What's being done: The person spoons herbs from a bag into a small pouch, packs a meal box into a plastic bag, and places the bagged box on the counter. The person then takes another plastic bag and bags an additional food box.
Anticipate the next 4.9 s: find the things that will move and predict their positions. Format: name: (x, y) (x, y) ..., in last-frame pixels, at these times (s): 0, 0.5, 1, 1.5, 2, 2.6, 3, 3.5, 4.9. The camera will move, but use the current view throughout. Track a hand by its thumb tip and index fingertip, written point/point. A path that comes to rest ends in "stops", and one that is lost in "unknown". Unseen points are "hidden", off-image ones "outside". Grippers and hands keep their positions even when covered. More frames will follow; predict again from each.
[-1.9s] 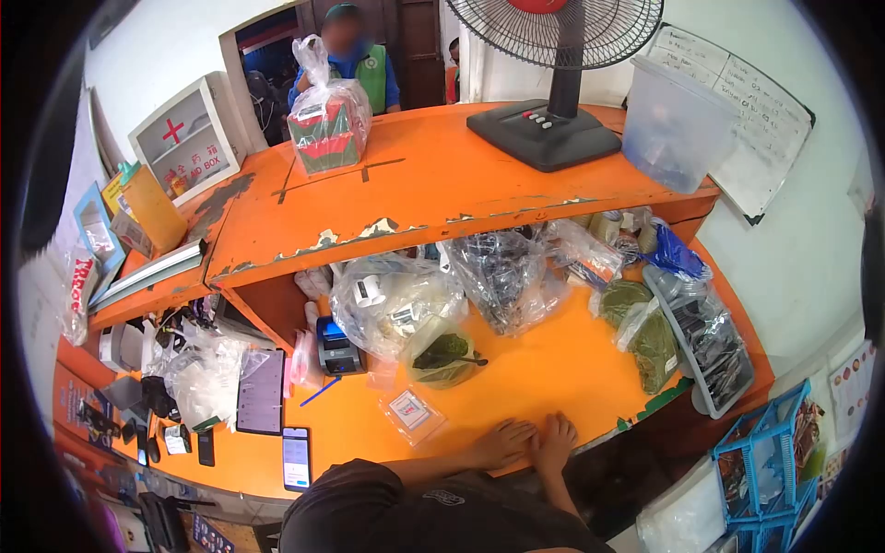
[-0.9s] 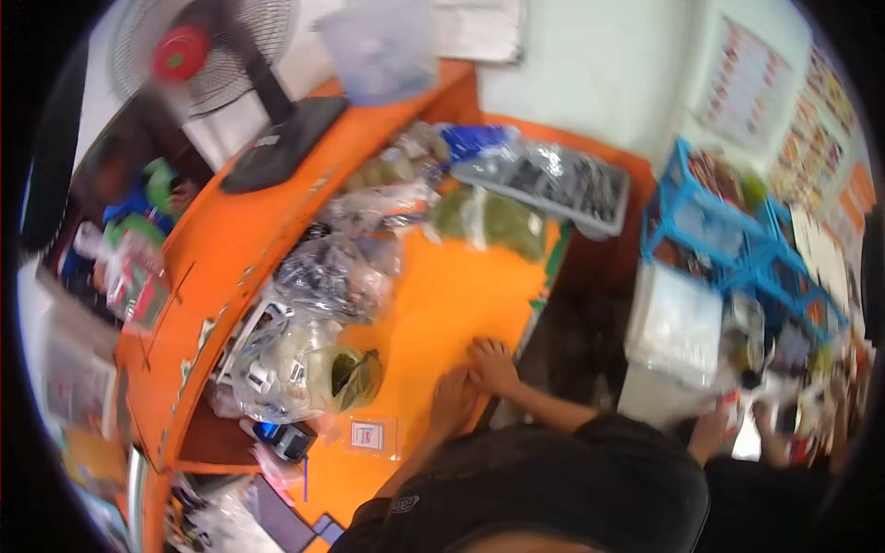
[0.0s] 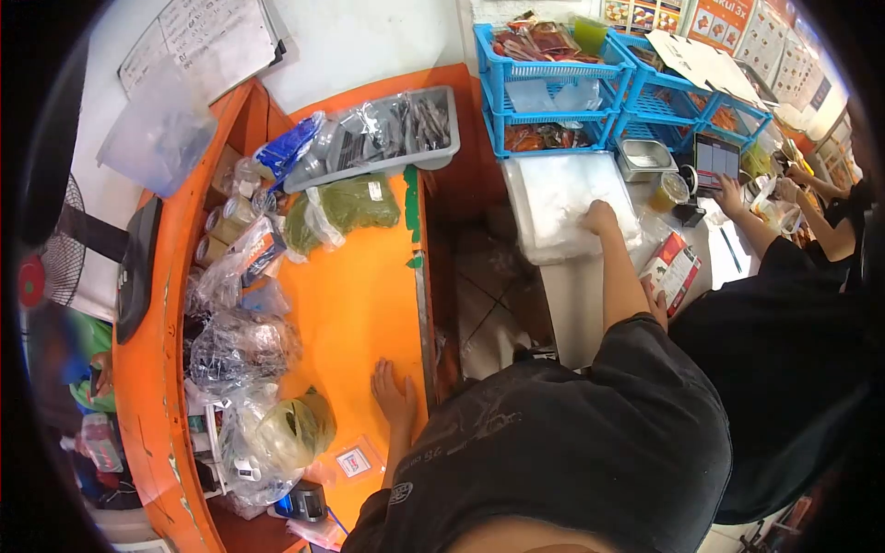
clear plastic carrier bag: (567, 205) (568, 205) (576, 202) (479, 252) (391, 300) (399, 308) (382, 356) (374, 309) (394, 335)
left hand: (406, 379)/(389, 365) (407, 380)/(390, 365) (405, 377)/(388, 363) (458, 325)/(380, 270) (317, 352)/(314, 321) (340, 344)/(329, 337) (390, 363)/(389, 354) (298, 412)/(301, 434) (375, 389)/(357, 378)
right hand: (582, 221)/(589, 215) (579, 226)/(591, 219) (596, 161)/(600, 167) (390, 274)/(385, 264) (388, 255)/(346, 277) (385, 295)/(398, 310) (357, 359)/(358, 356) (418, 218)/(440, 231) (400, 373)/(378, 367)

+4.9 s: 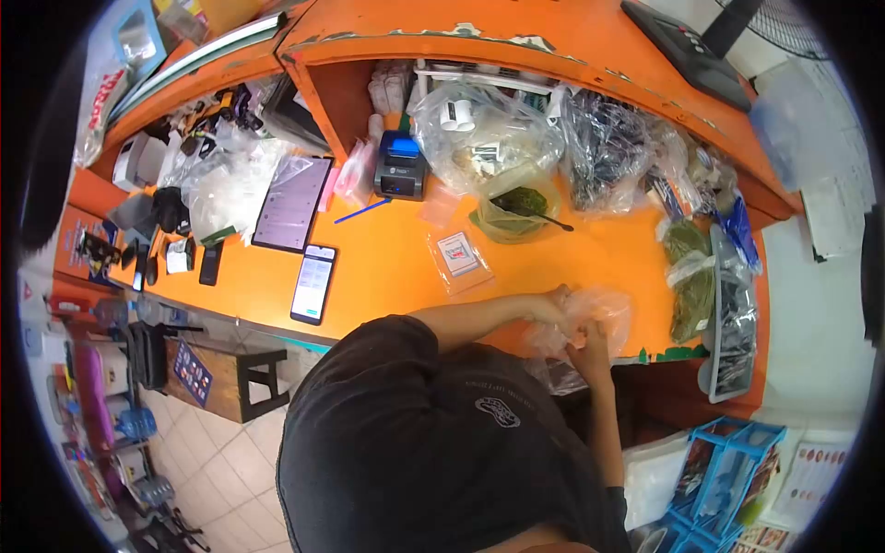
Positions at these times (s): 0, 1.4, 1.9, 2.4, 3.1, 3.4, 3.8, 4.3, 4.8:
clear plastic carrier bag: (584, 325) (548, 300) (569, 305) stops
small clear pouch: (438, 207) (438, 212) (409, 251) (413, 236) (463, 286) hidden hidden hidden hidden
left hand: (565, 321)/(571, 298) (430, 215)/(431, 210) (417, 262)/(412, 242) (407, 226)/(395, 224) (462, 281)/(464, 296) (465, 289)/(461, 299) (498, 303)/(491, 304) (588, 390)/(595, 365) (434, 316)/(439, 288)
right hand: (570, 345)/(579, 324) (581, 300)/(585, 305) (449, 251)/(445, 257) (472, 252)/(471, 254) (462, 288)/(461, 290) (465, 301)/(467, 303) (511, 325)/(519, 330) (578, 379)/(583, 377) (631, 537)/(646, 542)

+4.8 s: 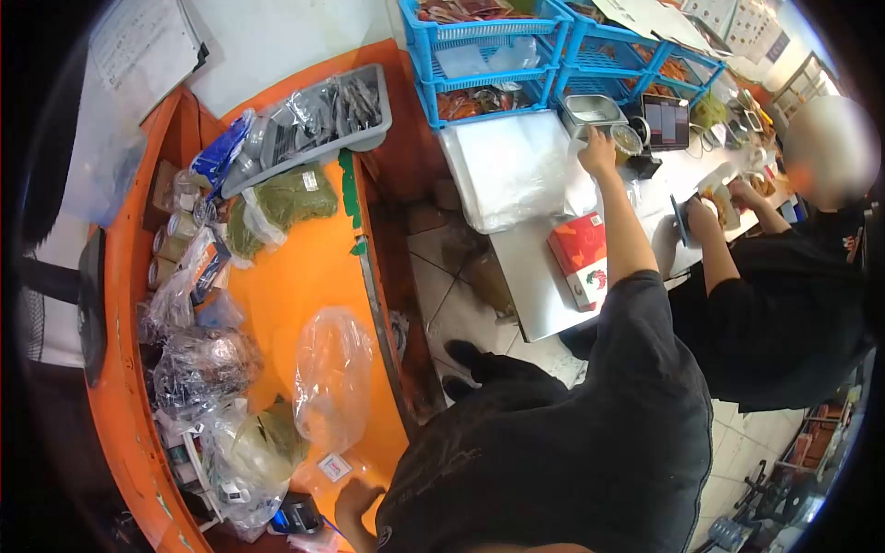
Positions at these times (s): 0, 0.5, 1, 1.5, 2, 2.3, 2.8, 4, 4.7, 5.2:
red meal box: (584, 259) (584, 259) (585, 262) (545, 259) (387, 294) (357, 329) (311, 337) (311, 347) (320, 425) (305, 470)
white paper receipt: (581, 159) (598, 252) (597, 260) (556, 259) (374, 306) (341, 332) (303, 329) (300, 346) (309, 435) (293, 486)
small translucent plastic bag: hidden hidden hidden hidden hidden hidden (499, 57) (518, 54) (572, 63) (306, 399)
left hand: (382, 489)/(362, 483) (382, 441)/(379, 436) (585, 262)/(552, 229) (531, 266)/(517, 239) (399, 336)/(350, 300) (364, 366)/(342, 335) (322, 363)/(301, 349) (321, 374)/(298, 362) (340, 461)/(308, 442) (331, 511)/(304, 487)
right hand: (585, 149)/(588, 124) (625, 285)/(611, 271) (604, 298)/(606, 296) (548, 296)/(571, 257) (413, 347)/(405, 272) (408, 334)/(388, 280) (510, 53)/(511, 48) (532, 43)/(532, 40) (608, 62)/(606, 64) (312, 393)/(307, 397)

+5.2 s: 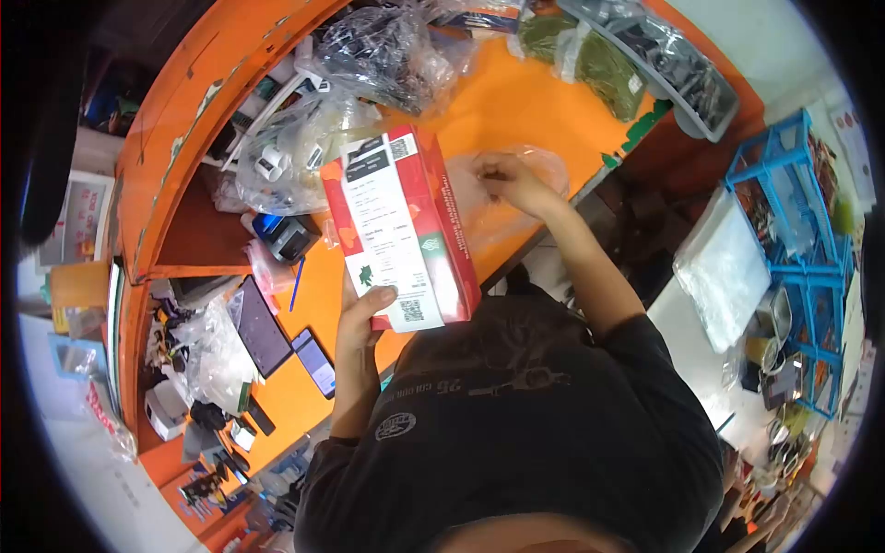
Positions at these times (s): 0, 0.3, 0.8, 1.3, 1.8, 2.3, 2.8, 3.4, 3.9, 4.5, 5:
clear plastic carrier bag: (509, 191) (509, 191) (494, 212) (491, 213) (486, 198) (494, 204) (496, 201) (515, 202) (496, 183) (493, 203) (484, 216)
red meal box: (401, 231) (441, 194) (476, 169) (487, 208) (464, 207) (459, 205) (457, 202) (481, 196) (484, 193) (477, 222) (468, 236)
white paper receipt: (389, 232) (445, 190) (480, 162) (485, 202) (444, 210) (446, 208) (453, 197) (474, 187) (480, 183) (467, 220) (459, 233)
left hand: (388, 293)/(378, 240) (452, 238)/(414, 199) (439, 235)/(422, 200) (425, 234)/(419, 213) (426, 226)/(427, 224) (425, 215)/(425, 221) (429, 233)/(427, 217) (481, 217)/(467, 188) (414, 200)/(414, 197) (386, 215)/(389, 214) (374, 246)/(374, 238)
right hand: (482, 190)/(473, 186) (494, 173)/(480, 173) (509, 163)/(477, 122) (498, 195)/(477, 180) (455, 213)/(439, 195) (464, 214)/(448, 208) (481, 194)/(471, 168) (533, 203)/(532, 199) (556, 168)/(569, 159) (580, 161)/(580, 145) (585, 163)/(584, 144)

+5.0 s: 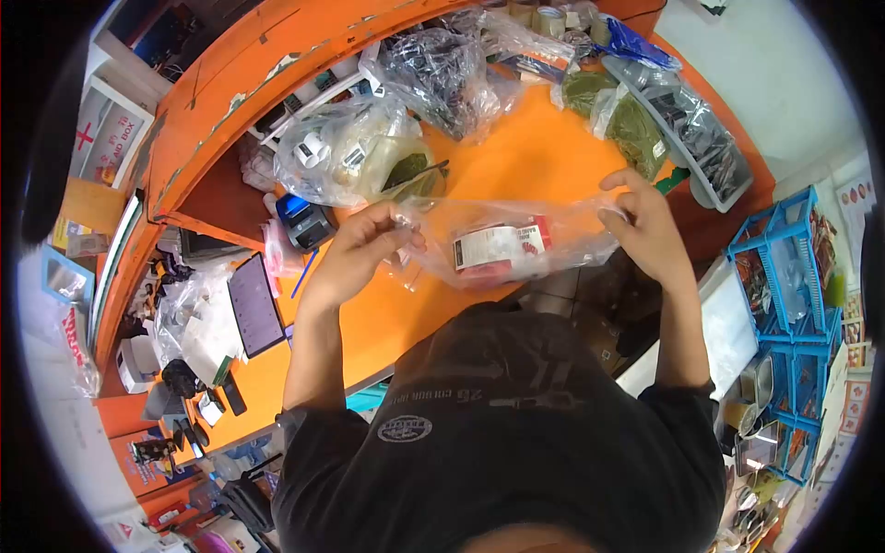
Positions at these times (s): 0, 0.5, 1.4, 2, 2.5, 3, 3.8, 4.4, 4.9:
clear plastic carrier bag: (509, 242) (499, 225) (530, 259) (596, 164) (570, 200) (562, 215) (560, 242) (534, 242) (495, 229)
red meal box: (501, 250) (527, 262) (552, 273) (596, 199) (577, 209) (571, 224) (570, 251) (548, 252) (507, 235)
white paper receipt: (494, 246) hidden hidden hidden (573, 200) (565, 221) hidden hidden hidden
left hand: (418, 240)/(416, 234) (468, 292)/(459, 224) (537, 281)/(539, 261) (617, 97)/(584, 109) (598, 193)/(580, 167) (592, 217)/(576, 202) (620, 243)/(608, 235) (585, 236)/(573, 236) (483, 226)/(477, 238)
right hand: (610, 207)/(611, 191) (492, 271)/(487, 250) (547, 137)/(558, 135) (574, 203)/(671, 184) (762, 322)/(763, 324) (768, 380)/(763, 384) (778, 365)/(780, 364) (739, 331)/(739, 330) (777, 386)/(778, 390)

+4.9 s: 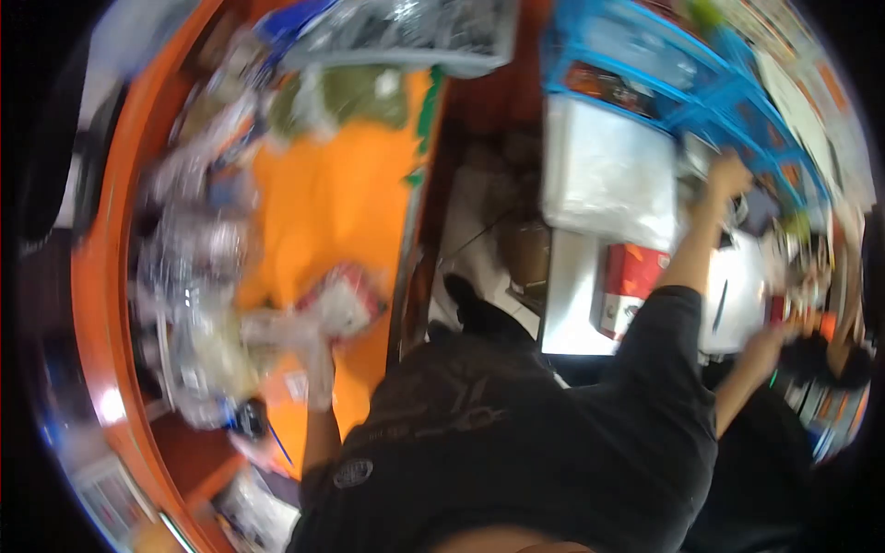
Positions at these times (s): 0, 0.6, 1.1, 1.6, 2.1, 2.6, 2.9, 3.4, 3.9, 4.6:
clear plastic carrier bag: (329, 311) (315, 339) (331, 342) (333, 341) (307, 335) (294, 365) (273, 416) (338, 309) (337, 327) (391, 304)
red meal box: (342, 304) (305, 321) (317, 327) (320, 326) (297, 332) (290, 369) (273, 416) (331, 315) (322, 325) (379, 297)
white paper receipt: hidden (295, 327) (319, 333) (321, 332) (307, 347) (286, 369) (268, 412) (321, 313) (314, 322) (368, 288)
left hand: (316, 324)/(326, 330) (335, 335)/(327, 327) (344, 350)/(329, 347) (346, 350)/(335, 353) (316, 359)/(303, 357) (245, 389)/(244, 379) (250, 423)/(221, 398) (296, 348)/(296, 340) (291, 336)/(307, 314) (272, 272)/(282, 247)
right hand: (726, 156)/(731, 157) (329, 323)/(307, 310) (338, 341)/(337, 329) (346, 340)/(334, 336) (312, 293)/(305, 292) (321, 295)/(315, 295) (234, 392)/(238, 379) (332, 281)/(326, 267) (316, 333)/(299, 310) (414, 300)/(399, 293)

